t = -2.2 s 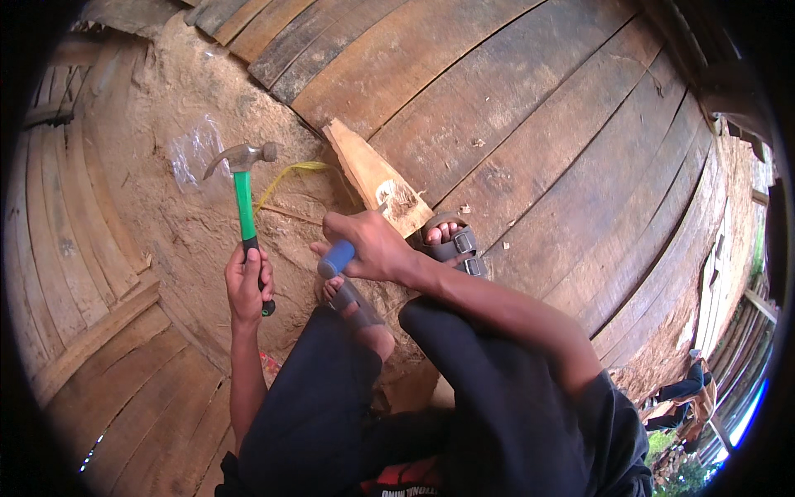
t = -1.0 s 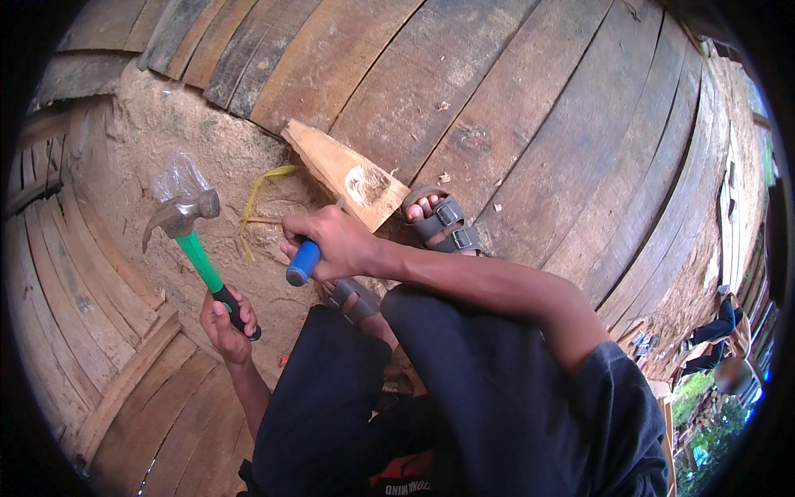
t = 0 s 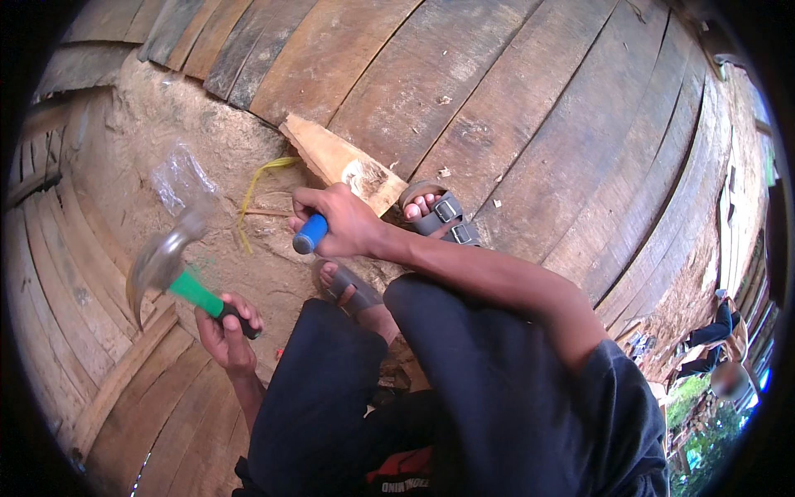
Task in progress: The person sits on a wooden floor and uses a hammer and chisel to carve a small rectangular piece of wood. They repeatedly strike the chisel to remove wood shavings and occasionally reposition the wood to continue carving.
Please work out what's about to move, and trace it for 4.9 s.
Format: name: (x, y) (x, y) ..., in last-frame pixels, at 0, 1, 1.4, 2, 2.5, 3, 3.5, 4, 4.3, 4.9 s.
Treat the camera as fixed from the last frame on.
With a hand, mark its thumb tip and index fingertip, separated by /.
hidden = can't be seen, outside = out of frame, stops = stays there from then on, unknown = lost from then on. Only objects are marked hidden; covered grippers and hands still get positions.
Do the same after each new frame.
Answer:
green-handled claw hammer: (190, 288) (202, 308) (227, 290) (229, 291) (241, 284) (252, 296) (245, 290) (252, 282) (238, 301) (238, 291)
blue-handled chisel: (325, 214) (316, 202) (315, 204) (310, 204) (317, 200) (317, 205) (319, 203) (315, 216) (315, 210) (319, 223)
left hand: (224, 315)/(227, 295) (206, 338)/(226, 323) (223, 317)/(242, 318) (229, 319)/(247, 319) (240, 318)/(255, 317) (249, 323)/(267, 326) (244, 323)/(262, 322) (252, 313)/(268, 315) (247, 324)/(264, 319) (253, 315)/(268, 314)
right hand: (293, 227)/(313, 220) (287, 215)/(301, 206) (286, 215)/(297, 206) (288, 218)/(293, 206) (291, 219)/(299, 207) (283, 217)/(300, 210) (288, 216)/(303, 209) (300, 231)/(301, 217) (296, 224)/(301, 213) (309, 235)/(306, 222)

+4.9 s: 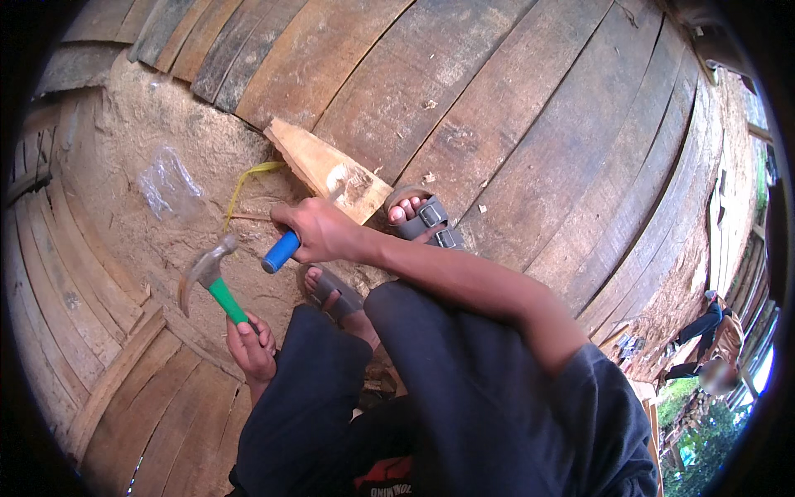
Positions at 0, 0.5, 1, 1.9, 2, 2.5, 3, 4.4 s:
green-handled claw hammer: (224, 297) (229, 300) (228, 273) (217, 325) (245, 303) (232, 308) (204, 296) (227, 254)
blue-handled chisel: (303, 229) (308, 228) (318, 181) (311, 216) (311, 217) (305, 229) (322, 183) (307, 200)
left hand: (239, 321)/(253, 320) (237, 327)/(253, 320) (234, 311)/(248, 310) (230, 331)/(250, 338) (240, 329)/(255, 337) (232, 339)/(253, 333) (194, 350)/(238, 320) (218, 296)/(234, 295)
right hand: (293, 241)/(291, 228) (283, 241)/(294, 232) (291, 189)/(300, 181) (292, 233)/(295, 222) (295, 236)/(294, 223) (271, 249)/(289, 240) (293, 189)/(302, 184) (280, 214)/(286, 202)

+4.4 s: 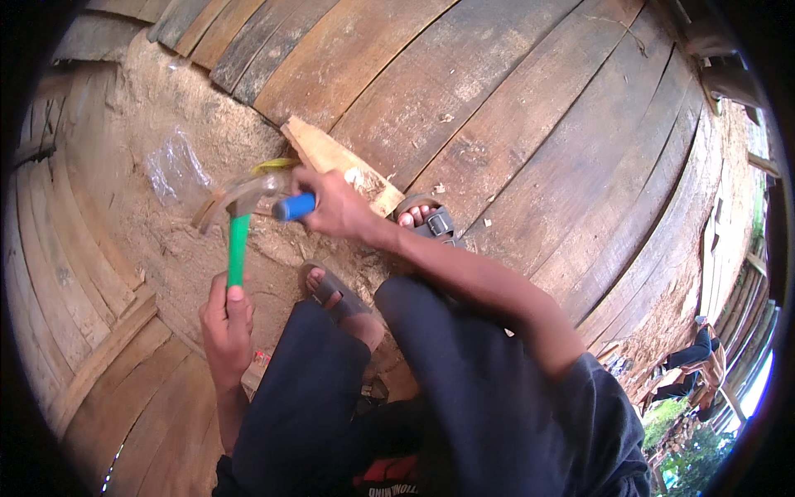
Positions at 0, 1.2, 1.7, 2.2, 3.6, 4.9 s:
green-handled claw hammer: (237, 245) (283, 182) (256, 221) (268, 259) (168, 257) (206, 238)
blue-handled chisel: (320, 199) (346, 175) (339, 180) (328, 214) (338, 159) (321, 163)
left hand: (225, 286)/(240, 287) (250, 237)/(253, 227) (235, 272)/(243, 261) (247, 297)/(252, 291) (181, 291)/(203, 278) (208, 284)/(224, 273)
right hand: (293, 210)/(300, 199) (309, 166)/(328, 167) (302, 181)/(309, 172) (298, 229)/(296, 219) (305, 149)/(320, 153) (283, 160)/(308, 164)

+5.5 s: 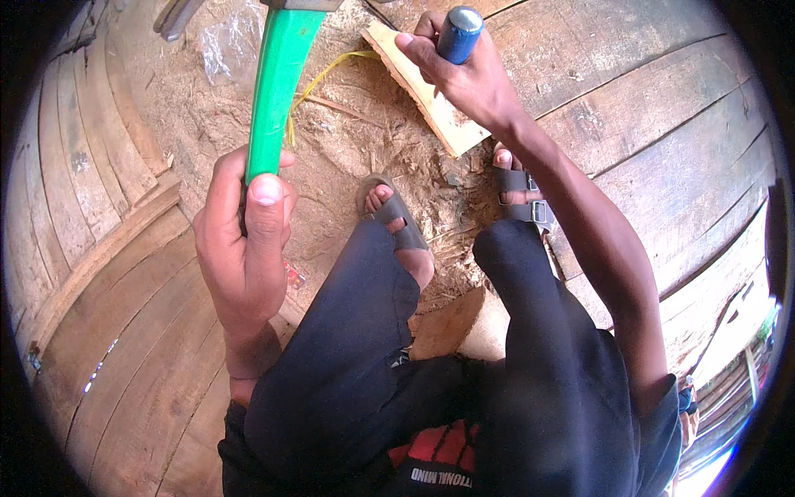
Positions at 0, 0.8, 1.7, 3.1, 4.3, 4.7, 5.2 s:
green-handled claw hammer: (276, 87) (250, 93) (257, 95) (244, 75) (171, 116) (239, 100) (133, 127)
blue-handled chisel: (451, 68) (432, 77) (443, 59) (416, 59) (405, 59) (392, 63) (403, 66)
left hand: (262, 173)/(282, 159) (238, 178)/(266, 166) (257, 158)/(265, 118) (259, 144)/(256, 100) (235, 143)/(236, 104) (232, 138)/(234, 101) (195, 140)/(202, 106)
right hand: (397, 44)/(428, 63) (373, 64)/(408, 72) (387, 39)/(424, 61) (359, 62)/(404, 64) (352, 67)/(393, 67) (347, 75)/(380, 70) (355, 75)/(390, 71)

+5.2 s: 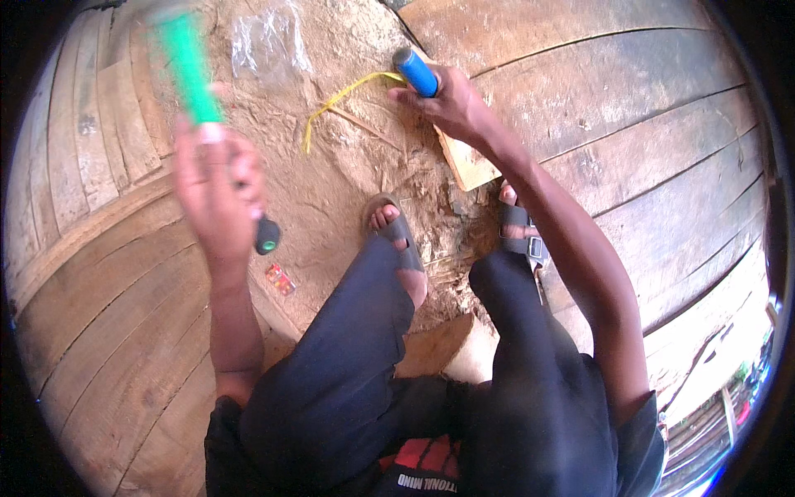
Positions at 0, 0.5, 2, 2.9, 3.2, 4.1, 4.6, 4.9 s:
green-handled claw hammer: (196, 93) (278, 84) (268, 109) (352, 155) stops
blue-handled chisel: (434, 96) (425, 104) (449, 107) (402, 141) (407, 153) (403, 171) (409, 193) (439, 188)
tapered wood block with carved hollow: (456, 134) (456, 134) (456, 134) (459, 115) (456, 113) (502, 115) (521, 140) (497, 160)
left hand: (236, 128)/(244, 95) (240, 131)/(242, 96) (300, 140)/(302, 128) (383, 156)/(369, 138) (410, 168)/(385, 158) (392, 190)/(391, 170) (393, 220)/(392, 195) (419, 215)/(430, 180)
right hand: (389, 97)/(419, 99) (386, 101)/(416, 101) (435, 127)/(453, 87) (483, 174)/(499, 139) (489, 166)/(503, 130) (556, 140)/(552, 118) (581, 115)/(568, 103) (530, 109)/(533, 94)

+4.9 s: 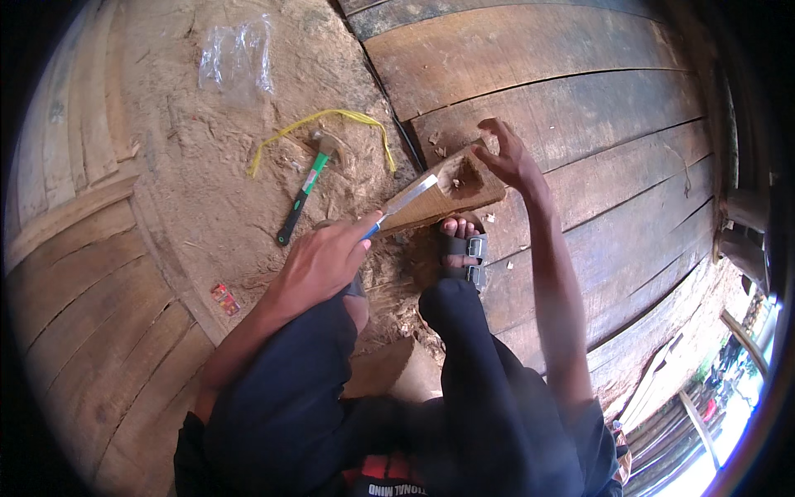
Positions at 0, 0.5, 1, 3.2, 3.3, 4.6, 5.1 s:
blue-handled chisel: (383, 220) (406, 211) (421, 208) (394, 204) (385, 207) (341, 225) (332, 218)
tapered wood block with carved hollow: (440, 195) (441, 186) (447, 185) (456, 188) (456, 188) (414, 160) (422, 175)
left hand: (363, 245)/(375, 212) (392, 240)/(402, 208) (410, 224)/(417, 200) (403, 230)/(387, 217) (397, 231)/(381, 217) (345, 240)/(341, 240) (336, 241)/(326, 218)
right hand: (476, 147)/(480, 132) (485, 149)/(481, 138) (492, 149)/(487, 137) (538, 164)/(532, 158) (539, 175)/(531, 172) (439, 203)/(432, 158) (434, 201)/(431, 180)

